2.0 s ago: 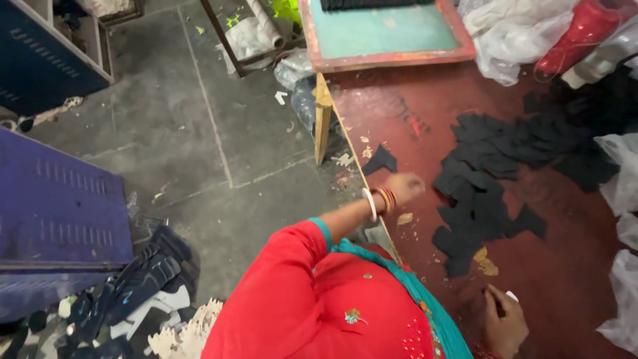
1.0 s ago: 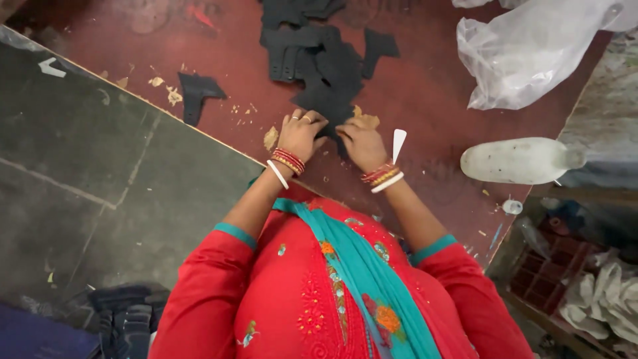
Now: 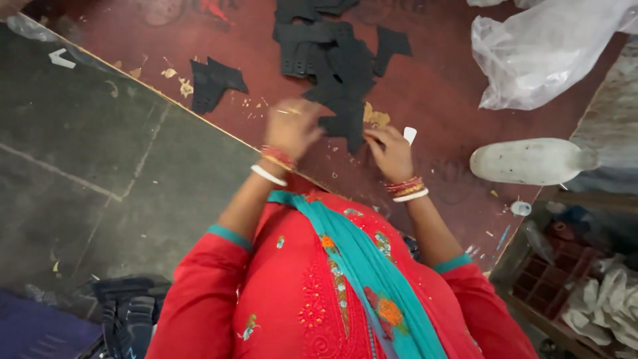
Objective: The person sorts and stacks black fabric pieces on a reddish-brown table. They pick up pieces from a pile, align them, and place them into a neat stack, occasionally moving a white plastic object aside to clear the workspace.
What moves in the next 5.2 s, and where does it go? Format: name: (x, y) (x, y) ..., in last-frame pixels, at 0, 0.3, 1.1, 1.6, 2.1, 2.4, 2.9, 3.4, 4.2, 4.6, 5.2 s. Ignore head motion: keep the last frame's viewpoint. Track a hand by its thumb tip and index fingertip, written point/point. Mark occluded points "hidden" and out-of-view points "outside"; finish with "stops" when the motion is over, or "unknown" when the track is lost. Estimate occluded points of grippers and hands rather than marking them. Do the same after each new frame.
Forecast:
black fabric piece: (345, 125) (342, 118) (239, 86) (239, 86) hidden hidden hidden hidden hidden hidden hidden
black fabric piece: hidden hidden (350, 124) (347, 119) (238, 83) (238, 83) (238, 83) (238, 83) hidden hidden hidden
black fabric piece: hidden hidden hidden hidden (339, 106) (339, 106) (340, 131) (335, 126) (262, 90) (262, 90) hidden
black fabric piece: hidden hidden hidden hidden hidden hidden hidden (338, 102) (344, 122) (343, 122) (299, 101)
left hand: (314, 127)/(308, 104) (336, 138)/(337, 121) (338, 138)/(334, 119) (336, 139)/(336, 125) (287, 103)/(273, 78) (318, 89)/(331, 78) (325, 144)/(327, 123) (324, 141)/(319, 130) (333, 131)/(343, 112) (333, 131)/(337, 114) (313, 84)/(326, 51)
right hand: (370, 138)/(369, 131) (351, 125)/(347, 119) (368, 138)/(367, 131) (353, 142)/(349, 136) (371, 144)/(371, 137) (376, 138)/(376, 130) (360, 141)/(360, 133) (339, 146)/(333, 137) (353, 133)/(351, 125) (345, 138)/(343, 131) (383, 144)/(381, 134)

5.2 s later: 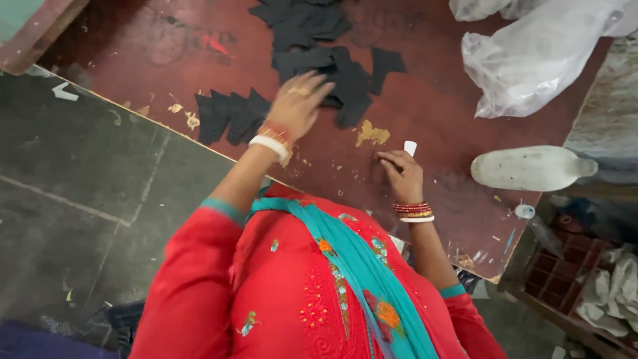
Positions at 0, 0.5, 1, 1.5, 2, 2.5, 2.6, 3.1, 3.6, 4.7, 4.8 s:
black fabric piece: (301, 126) (262, 111) (262, 111) hidden hidden hidden hidden hidden hidden hidden hidden
black fabric piece: hidden (353, 146) (350, 139) (263, 114) (263, 114) (263, 114) (263, 114) (263, 114) (263, 114) hidden hidden
black fabric piece: hidden hidden hidden (349, 144) (351, 140) (349, 165) (349, 165) (349, 165) (349, 165) (363, 155) (367, 158)
black fabric piece: hidden hidden hidden hidden hidden (336, 135) (336, 138) (336, 140) hidden (267, 113) (267, 113)
left hand: (313, 111)/(325, 81) (339, 159)/(340, 141) (339, 158)/(341, 140) (301, 147)/(290, 128) (342, 158)/(336, 146) (321, 145)/(320, 133) (324, 154)/(323, 142) (323, 150)/(319, 137) (330, 125)/(320, 100) (349, 159)/(346, 137) (358, 170)/(357, 145)
right hand: (385, 162)/(383, 153) (372, 155)/(372, 146) (355, 162)/(352, 155) (374, 154)/(373, 146) (355, 155)/(351, 147) (353, 147)/(352, 141) (345, 150)/(344, 144) (351, 154)/(349, 148) (396, 154)/(396, 148) (413, 150)/(415, 144) (414, 158)/(416, 152)

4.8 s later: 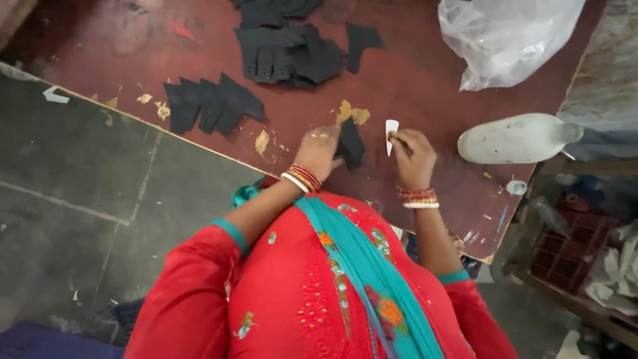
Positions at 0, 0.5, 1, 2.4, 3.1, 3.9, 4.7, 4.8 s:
translucent white plastic bottle: (516, 139) (516, 139) (516, 139) (530, 168) (535, 138) (520, 142) stops
black fabric piece: (348, 143) (260, 105) hidden hidden hidden hidden hidden hidden
black fabric piece: (361, 40) (361, 40) (361, 40) (361, 40) (361, 40) (351, 147) (195, 84) (201, 84)
left hand: (339, 155)/(337, 130) (263, 127)/(252, 105) (254, 116)/(256, 98) (532, 204)/(592, 189) (519, 153)/(536, 108) (344, 152)/(350, 121) (209, 104)/(182, 80) (216, 91)/(187, 64)
right hand: (394, 139)/(395, 133) (398, 157)/(400, 151) (393, 155)/(394, 148) (565, 240)/(568, 235) (585, 135)/(582, 138) (370, 146)/(367, 141) (386, 157)/(385, 150) (384, 155)/(383, 149)

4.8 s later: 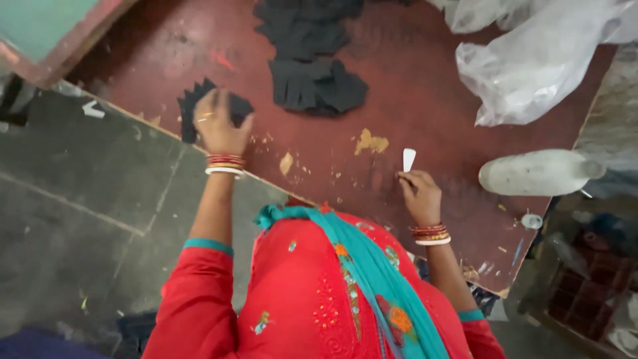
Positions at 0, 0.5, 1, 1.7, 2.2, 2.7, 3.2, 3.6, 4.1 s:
bunch of black fabric pieces: (317, 86) (315, 96) (264, 102) stops
left hand: (250, 111)/(228, 86) (329, 100)/(342, 95) (318, 151)/(320, 136) (251, 116)/(239, 105) (215, 118)/(215, 108) (246, 110)/(240, 95) (316, 153)/(318, 139) (301, 144)/(299, 129) (278, 133)/(268, 116)
right hand: (402, 178)/(401, 172) (385, 161)/(385, 153) (344, 150)/(342, 142) (366, 156)/(366, 148) (358, 151)/(358, 144) (366, 155)/(366, 147) (333, 143)/(330, 136) (343, 158)/(340, 152) (344, 151)/(342, 145)

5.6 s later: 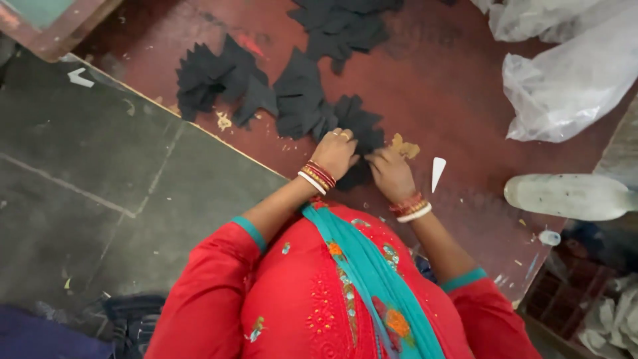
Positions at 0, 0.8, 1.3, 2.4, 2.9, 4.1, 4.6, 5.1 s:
black fabric piece: (354, 177) (354, 177) (354, 177) (368, 185) (360, 183) hidden hidden hidden
black fabric piece: hidden hidden hidden (359, 124) (355, 124) (379, 143) (382, 160) (369, 178)
left hand: (356, 157)/(350, 146) (358, 157)/(354, 147) (279, 109)/(265, 93) (354, 176)/(353, 160) (341, 156)/(335, 147) (377, 152)/(369, 141) (371, 164)/(364, 149) (312, 141)/(314, 99)
right hand: (372, 164)/(368, 156) (371, 147)/(368, 141) (398, 168)/(399, 161) (379, 179)/(376, 172) (359, 153)/(354, 146) (387, 139)/(385, 133) (417, 165)/(418, 158) (424, 179)/(426, 173)

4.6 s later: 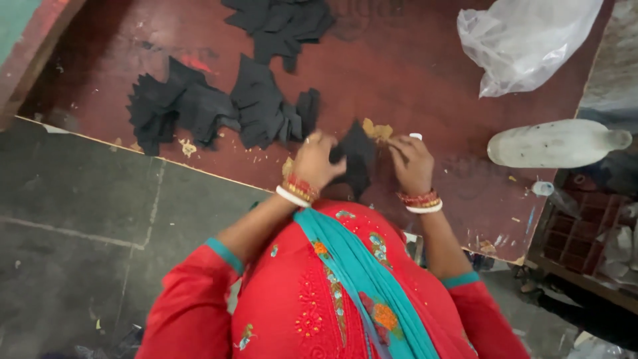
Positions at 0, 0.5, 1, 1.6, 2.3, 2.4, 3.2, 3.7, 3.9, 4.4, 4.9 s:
bunch of black fabric pieces: (269, 106) (272, 103) (334, 108) (338, 108) (327, 113) stops
black fabric piece: (354, 150) (346, 171) (346, 171) (346, 171) (346, 171) (346, 171) (346, 171) (346, 171) (346, 171) hidden hidden
left hand: (343, 157)/(333, 143) (281, 146)/(272, 103) (330, 100)/(318, 79) (322, 104)/(314, 87) (329, 131)/(323, 116) (330, 133)/(323, 117) (327, 125)/(317, 107) (326, 136)/(320, 113) (325, 135)/(320, 106) (338, 158)/(329, 131) (319, 143)/(313, 128)
right hand: (390, 148)/(389, 141) (400, 160)/(400, 153) (400, 145)/(400, 137) (375, 134)/(373, 126) (344, 128)/(339, 122) (352, 136)/(346, 130) (375, 136)/(373, 128) (335, 127)/(331, 121) (348, 141)/(343, 137) (390, 142)/(389, 135) (330, 137)/(325, 131)

